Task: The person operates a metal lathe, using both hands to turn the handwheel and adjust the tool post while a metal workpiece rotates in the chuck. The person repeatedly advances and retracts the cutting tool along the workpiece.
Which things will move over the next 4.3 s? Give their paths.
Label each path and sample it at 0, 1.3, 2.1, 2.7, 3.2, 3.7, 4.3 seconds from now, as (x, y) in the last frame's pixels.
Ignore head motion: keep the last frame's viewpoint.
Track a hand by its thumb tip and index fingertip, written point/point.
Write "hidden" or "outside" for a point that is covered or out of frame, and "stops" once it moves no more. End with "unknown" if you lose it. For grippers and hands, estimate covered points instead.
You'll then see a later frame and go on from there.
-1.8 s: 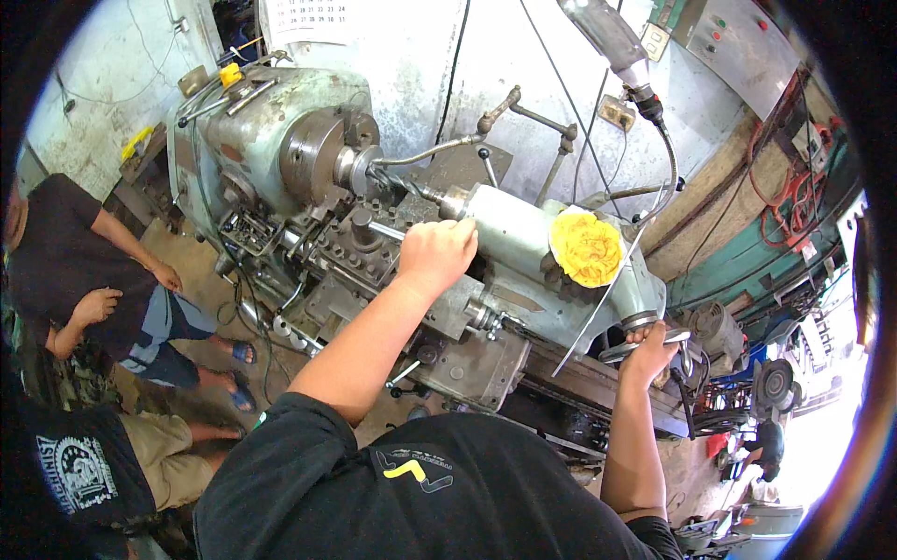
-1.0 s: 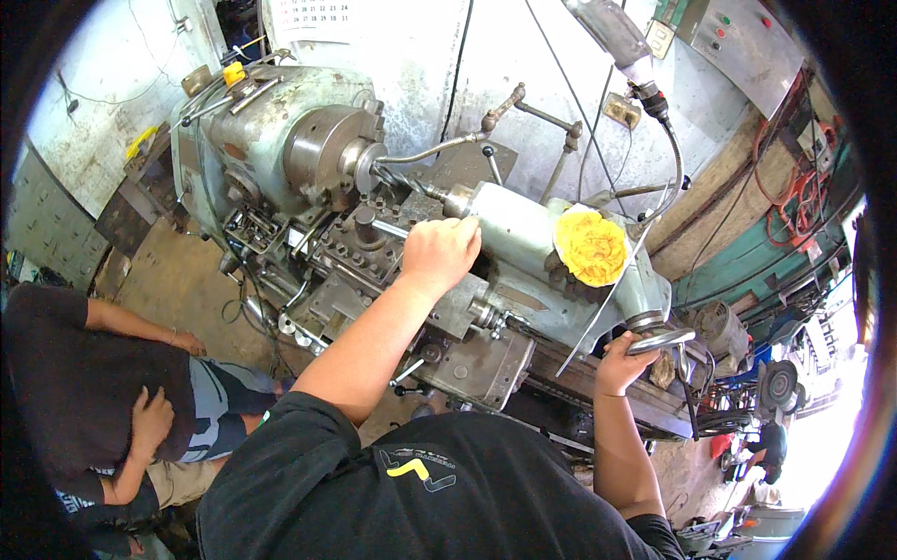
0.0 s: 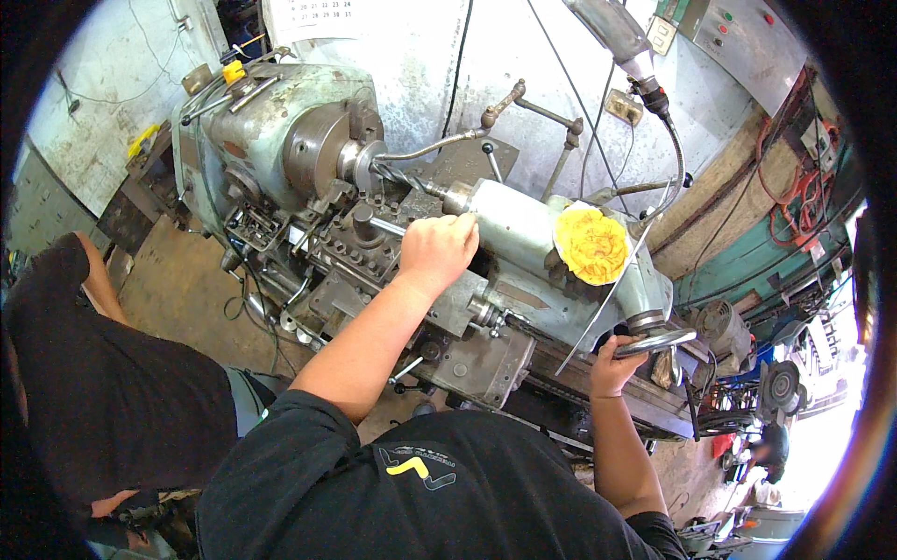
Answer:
right hand: (610, 339)/(630, 338) (686, 320)/(679, 323) (653, 330)/(660, 327) (627, 339)/(645, 333) (603, 348)/(624, 341) (600, 352)/(618, 343) (597, 357)/(608, 346)

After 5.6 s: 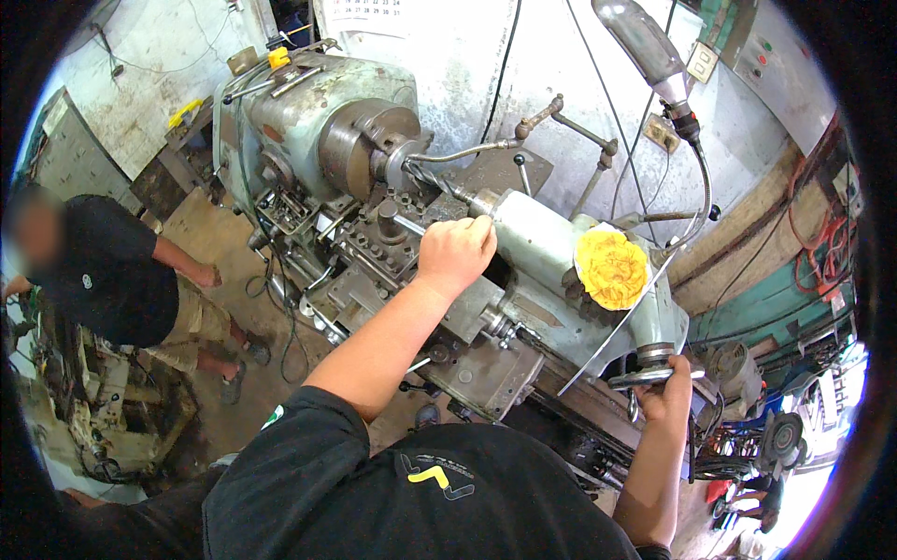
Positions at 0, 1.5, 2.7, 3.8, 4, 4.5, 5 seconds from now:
right hand: (673, 354)/(663, 352) (628, 364)/(655, 360) (615, 368)/(641, 365) (695, 352)/(692, 362) (694, 352)/(691, 361) (682, 351)/(677, 360) (682, 351)/(678, 358)

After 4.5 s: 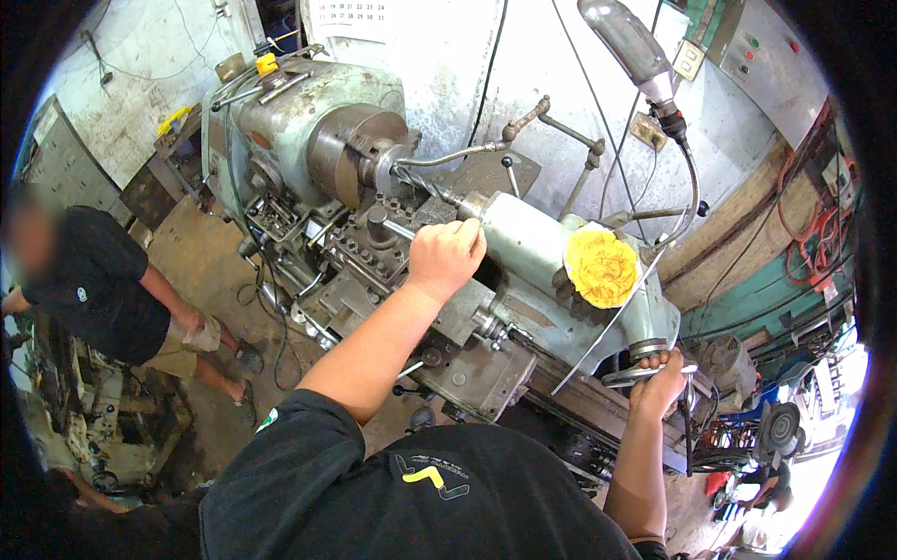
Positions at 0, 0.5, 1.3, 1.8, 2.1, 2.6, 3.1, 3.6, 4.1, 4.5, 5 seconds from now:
right hand: (675, 347)/(670, 355) (675, 346)/(671, 354) (636, 355)/(656, 354) (632, 355)/(654, 354) (626, 356)/(650, 354) (599, 365)/(620, 356) (695, 385)/(683, 372) (699, 348)/(698, 353) (694, 350)/(689, 355) (693, 350)/(688, 355) (673, 354)/(672, 356)

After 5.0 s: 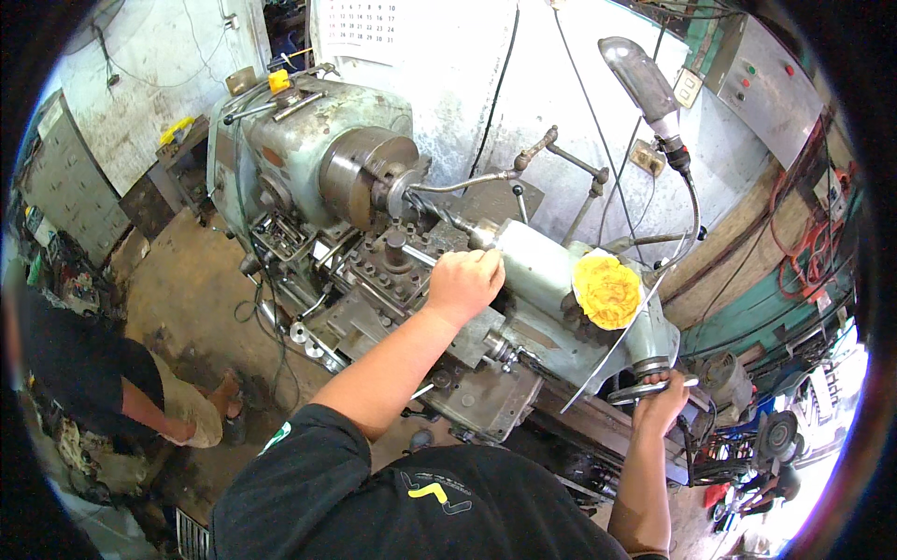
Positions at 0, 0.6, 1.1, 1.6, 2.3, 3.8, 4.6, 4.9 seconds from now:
right hand: (674, 370)/(673, 372) (649, 378)/(664, 373) (645, 379)/(661, 373) (609, 391)/(639, 380) (611, 385)/(625, 375) (695, 356)/(677, 364) (665, 371)/(656, 373) (663, 372)/(658, 375)

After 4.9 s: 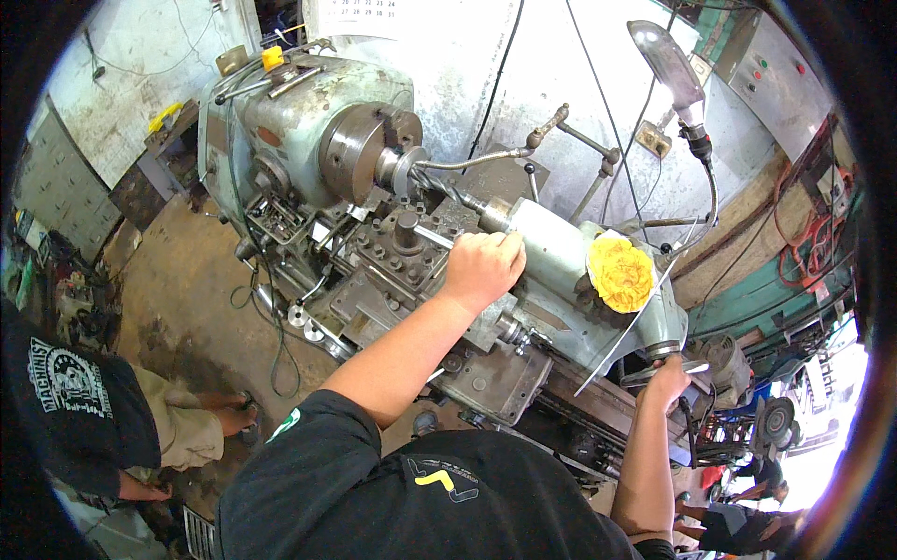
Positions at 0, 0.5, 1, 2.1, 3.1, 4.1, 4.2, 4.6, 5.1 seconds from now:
silver tailstock handwheel: (664, 372) (665, 371) (665, 371) (662, 373) (665, 372) (653, 365) (650, 363) (643, 356) (645, 357)
left hand: (521, 246)/(511, 251) (521, 247)/(510, 252) (521, 248)/(511, 252) (522, 247)/(511, 252) (521, 249)/(511, 254) (506, 241)/(500, 234) (505, 240)/(498, 232) (500, 236)/(493, 226) (500, 235)/(492, 225)
right hand: (672, 355)/(666, 358) (661, 357)/(670, 363) (632, 364)/(658, 364) (691, 351)/(685, 351) (674, 355)/(684, 361) (722, 344)/(717, 360) (720, 333)/(704, 344) (705, 335)/(698, 340) (701, 333)/(696, 340)

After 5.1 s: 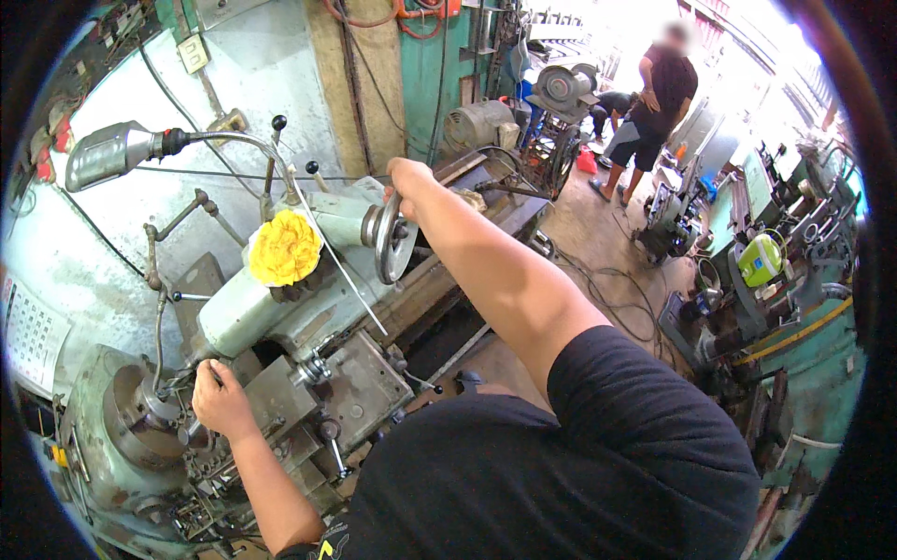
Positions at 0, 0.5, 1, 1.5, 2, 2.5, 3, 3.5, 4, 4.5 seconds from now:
left hand: (213, 362)/(206, 362) (218, 363)/(212, 365) (228, 369)/(227, 382) (216, 371)/(217, 384) (205, 372)/(207, 382) (210, 371)/(205, 378) (218, 361)/(213, 368) stops
right hand: (389, 169)/(400, 172) (394, 175)/(387, 182) (384, 181)/(380, 185) (368, 199)/(365, 208) (362, 207)/(367, 215) (355, 256)/(368, 238) (376, 236)/(376, 226) (375, 241)/(378, 231) (376, 281)/(376, 266) (376, 280)/(376, 267)

